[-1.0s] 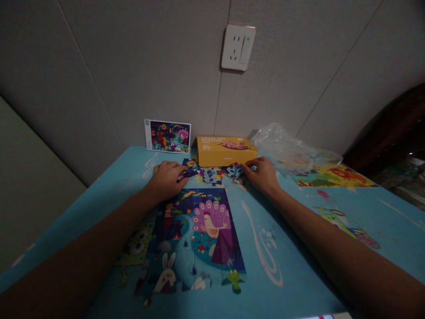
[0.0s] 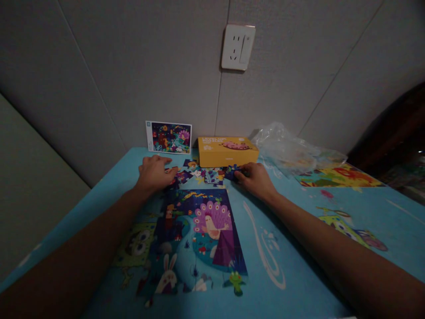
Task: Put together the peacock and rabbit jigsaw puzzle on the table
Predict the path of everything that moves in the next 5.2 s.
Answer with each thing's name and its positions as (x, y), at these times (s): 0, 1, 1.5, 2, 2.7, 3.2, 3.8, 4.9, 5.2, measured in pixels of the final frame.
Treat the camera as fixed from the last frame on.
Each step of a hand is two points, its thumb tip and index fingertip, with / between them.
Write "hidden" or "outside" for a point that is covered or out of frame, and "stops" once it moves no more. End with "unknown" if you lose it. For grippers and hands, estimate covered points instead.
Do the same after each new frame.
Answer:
reddish-brown puzzle piece: hidden hidden hidden hidden hidden (170, 178) (165, 162) (182, 172) (182, 171)
left hand: (178, 168)/(172, 161) (175, 164)/(170, 165) (178, 177)/(167, 169) (179, 173)/(161, 166) (169, 164)/(161, 158) (178, 185)/(160, 184) (167, 157)/(164, 161) (183, 178)/(180, 165) (186, 182)/(188, 168)
right hand: (236, 172)/(238, 176) (235, 172)/(234, 169) (236, 173)/(233, 169) (236, 174)/(233, 170) (234, 175)/(231, 172) (234, 175)/(231, 172) (235, 175)/(231, 174) (233, 176)/(229, 174) (219, 188)/(213, 180)

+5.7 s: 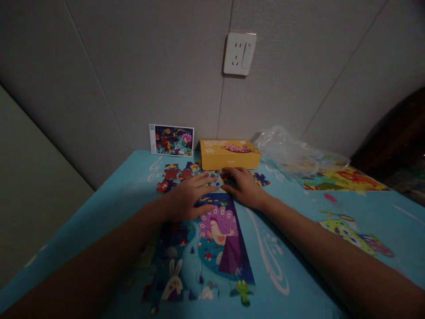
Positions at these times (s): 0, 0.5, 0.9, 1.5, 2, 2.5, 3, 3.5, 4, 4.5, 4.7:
corner puzzle piece with yellow leaves: hidden hidden hidden (251, 170) (245, 161) (219, 186) (218, 201) (234, 255) (251, 273) (248, 314) (249, 303)
left hand: (210, 207)/(218, 191) (212, 212)/(216, 194) (212, 211)/(215, 193) (210, 210)/(215, 193) (210, 206)/(218, 184) (210, 196)/(215, 178) (211, 208)/(212, 197) (219, 278)/(234, 225) (223, 297)/(239, 224) (220, 292)/(245, 223) (218, 281)/(242, 219)
right hand: (224, 186)/(221, 171) (260, 161)/(255, 157) (250, 178)/(249, 169) (247, 168)/(246, 165) (251, 160)/(250, 163) (224, 182)/(225, 183) (222, 198)/(225, 195) (236, 251)/(242, 245) (255, 272)/(257, 260) (252, 317)/(264, 292) (254, 310)/(264, 285)

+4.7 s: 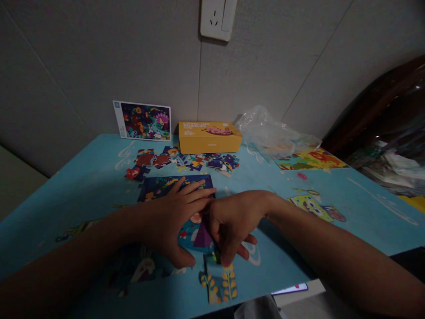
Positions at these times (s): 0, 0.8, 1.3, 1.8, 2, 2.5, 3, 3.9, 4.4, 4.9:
corner puzzle piece with yellow leaves: (220, 281) (213, 265) (214, 268) stops
partly assembled peacock and rabbit puzzle: (177, 228) (174, 216) stops
left hand: (192, 263)/(220, 201) (185, 240)/(200, 237) (196, 243)/(208, 258) (196, 246)/(208, 257) (196, 248)/(208, 257) (197, 247)/(209, 258) (195, 249)/(208, 259) (191, 247)/(207, 256) (191, 245)/(209, 256) (194, 222)/(211, 210)
right hand: (224, 288)/(237, 261) (216, 263)/(227, 246) (215, 265)/(229, 244) (217, 267)/(231, 246) (217, 267)/(232, 246) (217, 266)/(233, 246) (216, 266)/(232, 246) (216, 269)/(235, 249) (210, 263)/(232, 247) (204, 170)/(216, 183)

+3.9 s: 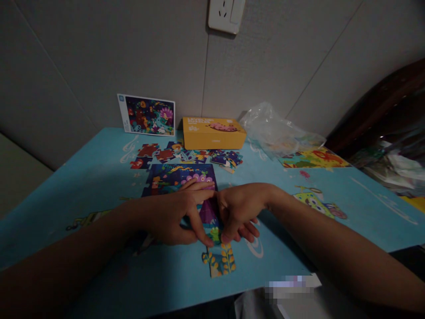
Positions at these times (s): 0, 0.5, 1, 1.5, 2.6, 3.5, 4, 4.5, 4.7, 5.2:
dark blue patterned puzzle piece: hidden hidden hidden hidden hidden hidden (225, 156) (224, 144) (205, 154) (196, 169)
left hand: (196, 239)/(212, 248) (196, 237)/(214, 248) (198, 215)/(216, 204) (184, 225)/(205, 185) (196, 188)/(197, 151) (196, 186)/(203, 157) (195, 183)/(201, 156) (195, 185)/(201, 155) (195, 183)/(197, 150) (194, 185)/(202, 157)
right hand: (222, 259)/(239, 242) (216, 254)/(236, 240) (210, 165)/(221, 179) (217, 166)/(215, 158) (228, 162)/(230, 156) (246, 138)/(243, 126) (217, 163)/(219, 155) (227, 145)/(225, 145) (215, 160)/(210, 160) (209, 171)/(202, 173)

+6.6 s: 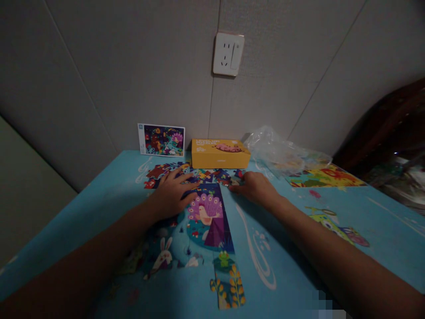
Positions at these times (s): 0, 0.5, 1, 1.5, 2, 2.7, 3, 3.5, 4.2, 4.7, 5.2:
puzzle piece with white rabbit body: hidden hidden (223, 175) (205, 192) (205, 197) (202, 197) (204, 209) (205, 235) (200, 290) (200, 294) (199, 295)
left hand: (194, 194)/(199, 184) (186, 185)/(186, 176) (183, 176)/(184, 163) (206, 202)/(212, 176) (198, 194)/(202, 189) (196, 200)/(199, 193) (198, 205)/(198, 199) (198, 218)/(207, 208) (195, 243)/(213, 206) stops
right hand: (231, 188)/(241, 185) (231, 186)/(241, 184) (224, 176)/(227, 164) (212, 191)/(213, 178) (213, 193)/(210, 186) (213, 199)/(208, 194) (209, 201)/(209, 198) (209, 225)/(211, 229) (202, 274)/(224, 267) (204, 282)/(219, 265) (201, 283)/(218, 261)

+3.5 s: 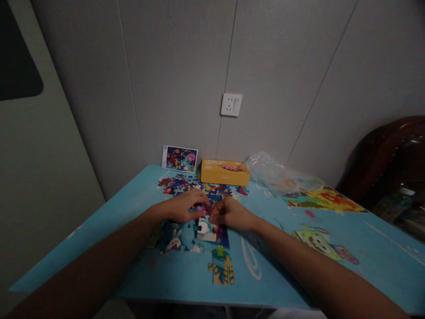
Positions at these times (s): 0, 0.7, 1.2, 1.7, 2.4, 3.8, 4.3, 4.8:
puzzle piece with white rabbit body: (207, 229) (201, 260) (200, 269) stops
left hand: (203, 217)/(211, 211) (199, 238)/(215, 211) (200, 239)/(216, 212) (199, 239)/(216, 211) (200, 241)/(215, 213) (200, 242)/(217, 212) (202, 214)/(210, 203) (198, 201)/(202, 197)
right hand: (211, 223)/(212, 227) (203, 251)/(219, 250) (204, 261)/(217, 253) (202, 261)/(216, 250) (207, 276)/(197, 251) (203, 254)/(200, 250) (197, 274)/(187, 249) (201, 291)/(190, 258)

